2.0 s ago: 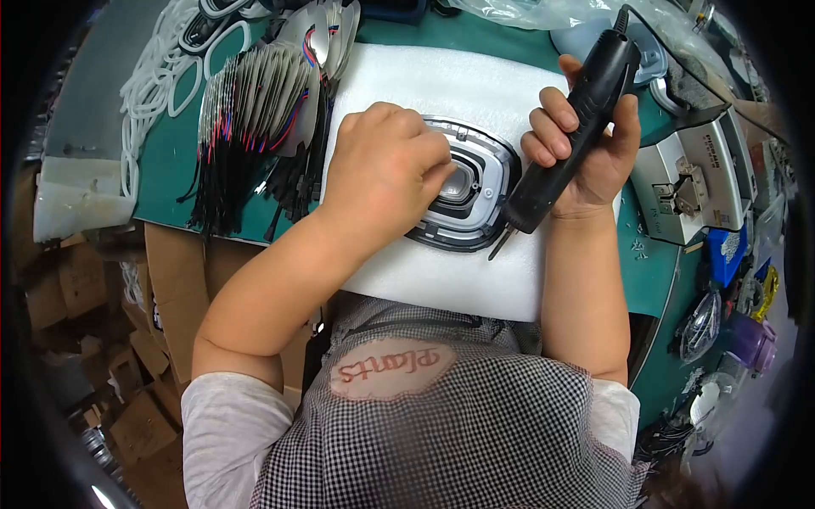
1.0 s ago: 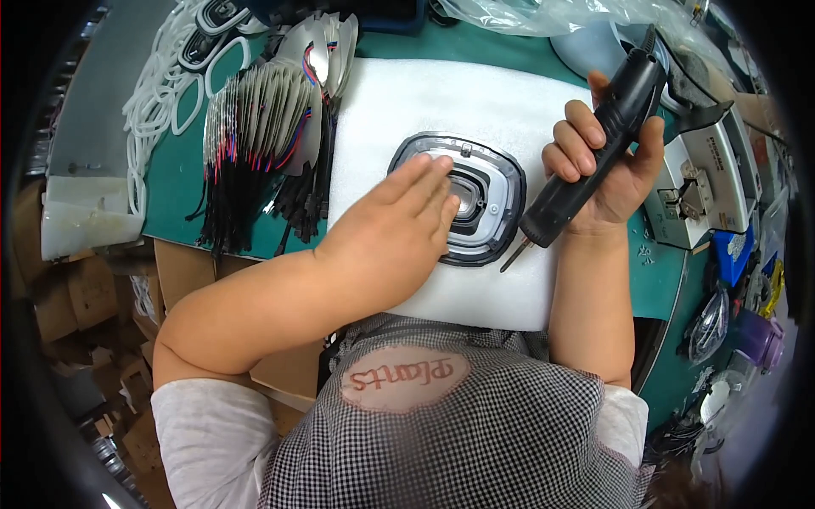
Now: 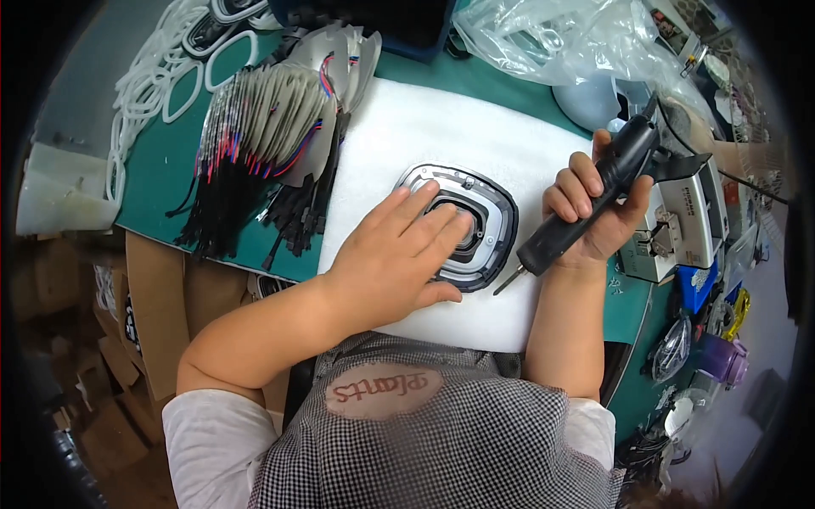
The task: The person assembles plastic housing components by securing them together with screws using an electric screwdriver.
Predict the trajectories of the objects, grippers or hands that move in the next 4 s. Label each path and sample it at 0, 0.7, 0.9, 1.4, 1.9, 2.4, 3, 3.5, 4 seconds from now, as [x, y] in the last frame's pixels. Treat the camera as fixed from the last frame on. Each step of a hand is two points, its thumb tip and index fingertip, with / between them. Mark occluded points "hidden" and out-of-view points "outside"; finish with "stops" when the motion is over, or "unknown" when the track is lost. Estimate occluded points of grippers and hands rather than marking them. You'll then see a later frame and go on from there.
black electric screwdriver: [591, 195] [593, 195] [595, 194] [613, 190] [607, 197] [556, 186] [546, 184] hidden hidden
left hand: [448, 299]/[473, 230] [444, 299]/[463, 244] [440, 292]/[460, 243] [438, 285]/[456, 242] [430, 251]/[441, 209] [435, 261]/[450, 210] [441, 262]/[468, 219] stops
right hand: [653, 183]/[601, 124] [656, 202]/[601, 129] [656, 201]/[602, 130] [667, 207]/[604, 127] [667, 209]/[600, 129] [603, 160]/[545, 129] [592, 149]/[537, 128] unknown

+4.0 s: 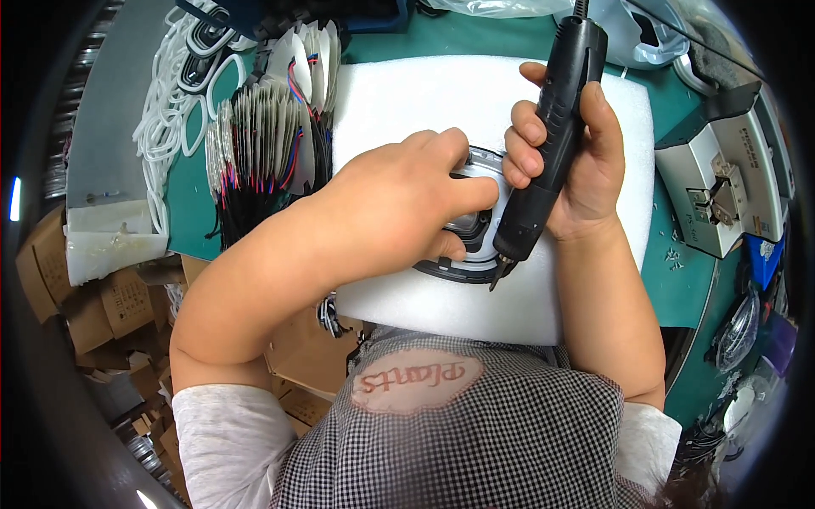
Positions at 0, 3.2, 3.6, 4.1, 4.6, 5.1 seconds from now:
left hand: [448, 244]/[478, 199] [433, 233]/[443, 218] [433, 233]/[442, 220] [454, 289]/[474, 221] [447, 285]/[466, 221] [457, 273]/[469, 210]

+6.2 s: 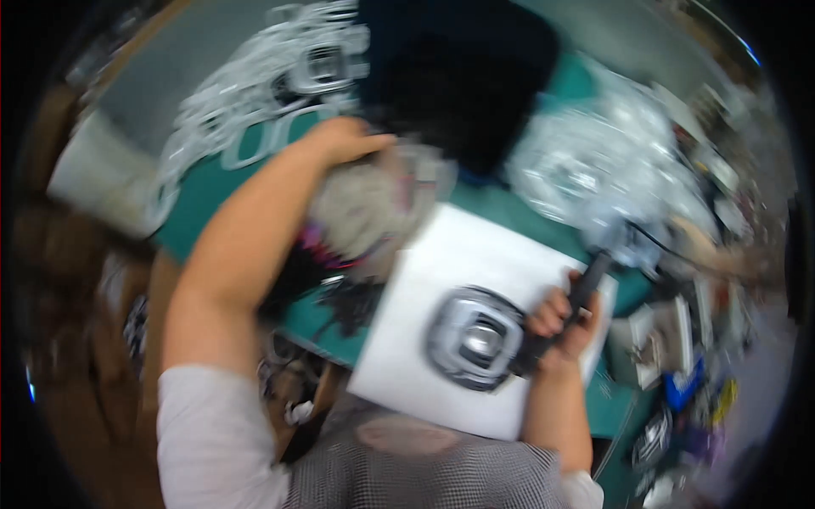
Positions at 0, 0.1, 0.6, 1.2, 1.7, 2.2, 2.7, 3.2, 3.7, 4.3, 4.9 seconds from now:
black electric screwdriver: [564, 312] [544, 303] [530, 304] [556, 303] [553, 305] [550, 306] [549, 309] [558, 302] [523, 303] [523, 295] [522, 294]
small black plastic frame: hidden hidden hidden [457, 298] [483, 343] [480, 338] [482, 339] [485, 330] [451, 329] [460, 326] [456, 325]
left hand: [382, 144]/[356, 146] [368, 139]/[344, 142] [296, 115]/[285, 129] [424, 318]/[430, 309] [456, 353]/[460, 346] [448, 344]/[456, 341] [450, 343]/[457, 339] [452, 335]/[461, 333] [421, 335]/[439, 323] [440, 342]/[450, 326] [441, 342]/[442, 323]
right hand: [592, 293]/[567, 267] [573, 286]/[550, 265] [561, 271]/[534, 256] [587, 276]/[559, 261] unknown

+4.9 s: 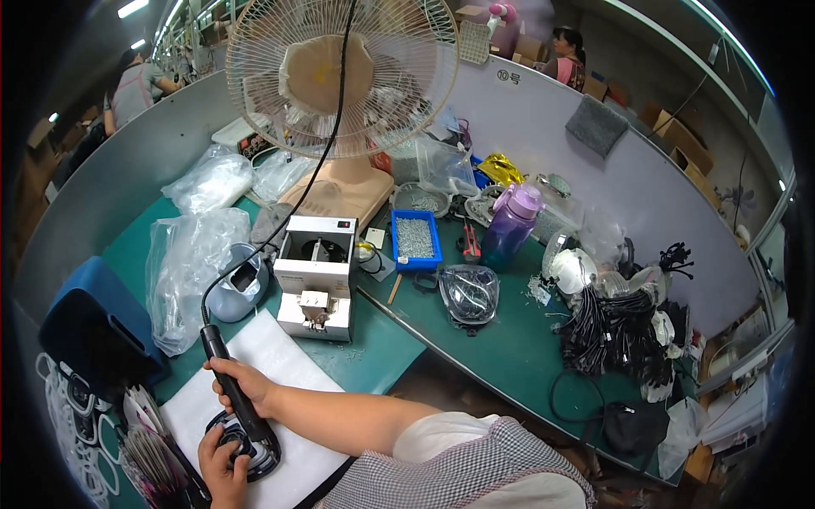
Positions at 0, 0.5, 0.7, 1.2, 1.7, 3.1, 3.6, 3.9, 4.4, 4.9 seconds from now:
black electric screwdriver: [236, 388] [236, 388] [236, 388] [244, 365] [252, 367] [247, 372] [249, 369] [253, 364] stops
left hand: [247, 460]/[235, 450] [247, 458]/[237, 448] [247, 462]/[236, 451] [261, 448]/[219, 418] [175, 466]/[152, 451] [124, 379]/[118, 369] [130, 485]/[113, 471] [134, 480]/[132, 487] [150, 483]/[120, 477] unknown

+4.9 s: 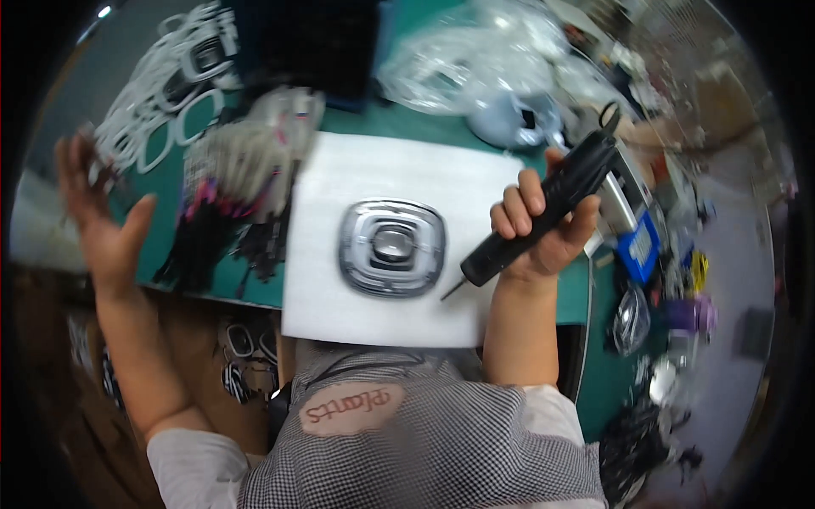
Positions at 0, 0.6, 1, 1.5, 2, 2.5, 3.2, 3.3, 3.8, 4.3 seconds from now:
black electric screwdriver: [541, 210] [672, 269] [660, 257] [636, 255] [578, 252] [542, 230] [513, 227] [511, 225] [610, 231] [665, 247]
rounded black and grey plastic housing: [392, 247] [392, 247] [392, 247] [392, 247] [392, 247] [443, 276] [440, 277] [440, 275] [438, 276] [451, 282]
silver plate with red and blue wires: [215, 172] [283, 189] [305, 207] [348, 219] [400, 252] [407, 250] [404, 250] [404, 249] [406, 249] [426, 260]
left hand: [153, 188]/[83, 131] [288, 287]/[269, 151] [313, 287]/[286, 161] [323, 283]/[329, 178] [372, 292]/[402, 218] [385, 291]/[414, 225] [386, 291]/[412, 225] [387, 291]/[412, 225] [385, 297]/[406, 231] [399, 308]/[424, 230]
right hand: [602, 209]/[555, 147] [696, 282]/[708, 246] [679, 253]/[695, 233] [683, 277]/[672, 211] [660, 313]/[635, 188] [627, 301]/[590, 156] [536, 317]/[535, 150] [533, 297]/[528, 144] [663, 258]/[637, 174] [687, 236]/[696, 220]

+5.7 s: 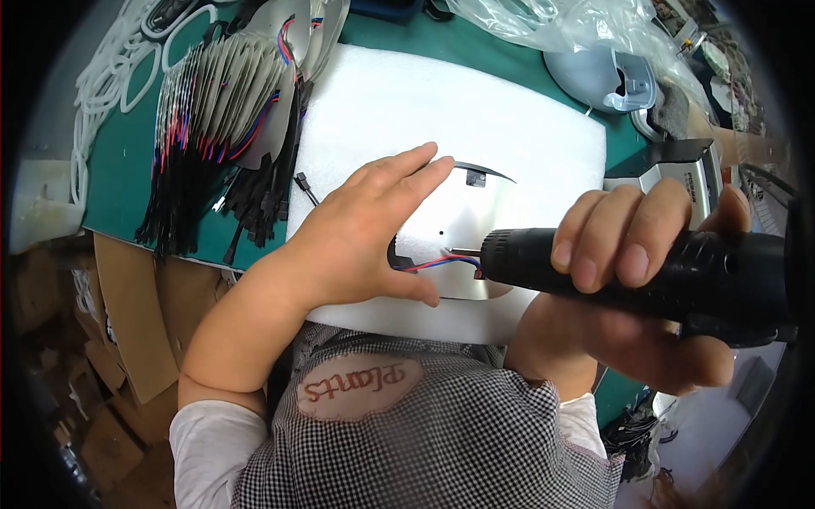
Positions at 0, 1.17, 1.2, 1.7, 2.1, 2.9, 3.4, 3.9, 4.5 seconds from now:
black electric screwdriver: [643, 271] [631, 318] [624, 321] [573, 351] [600, 313] [531, 322] [578, 317] [619, 222] [601, 229]
rounded black and grey plastic housing: [401, 261] [407, 266] [405, 266] [410, 264] [413, 269] [411, 269] [412, 268] [409, 271] [405, 277]
silver plate with red and blue wires: [461, 230] [463, 227] [461, 224] [456, 223] [457, 226] [447, 229] [447, 232] [456, 235] [447, 240]
left hand: [420, 298]/[446, 162] [425, 290]/[444, 167] [426, 289]/[446, 166] [433, 287]/[443, 165] [434, 298]/[446, 167] [430, 290]/[435, 169] [431, 291]/[439, 168] [430, 315]/[428, 165] [426, 312]/[417, 177]
right hand: [669, 449]/[749, 202] [559, 492]/[735, 239] [549, 491]/[731, 214] [497, 492]/[675, 226] [566, 475]/[699, 166] [507, 503]/outside [564, 447]/[613, 70] [699, 378]/[688, 53] [672, 398]/[631, 19]

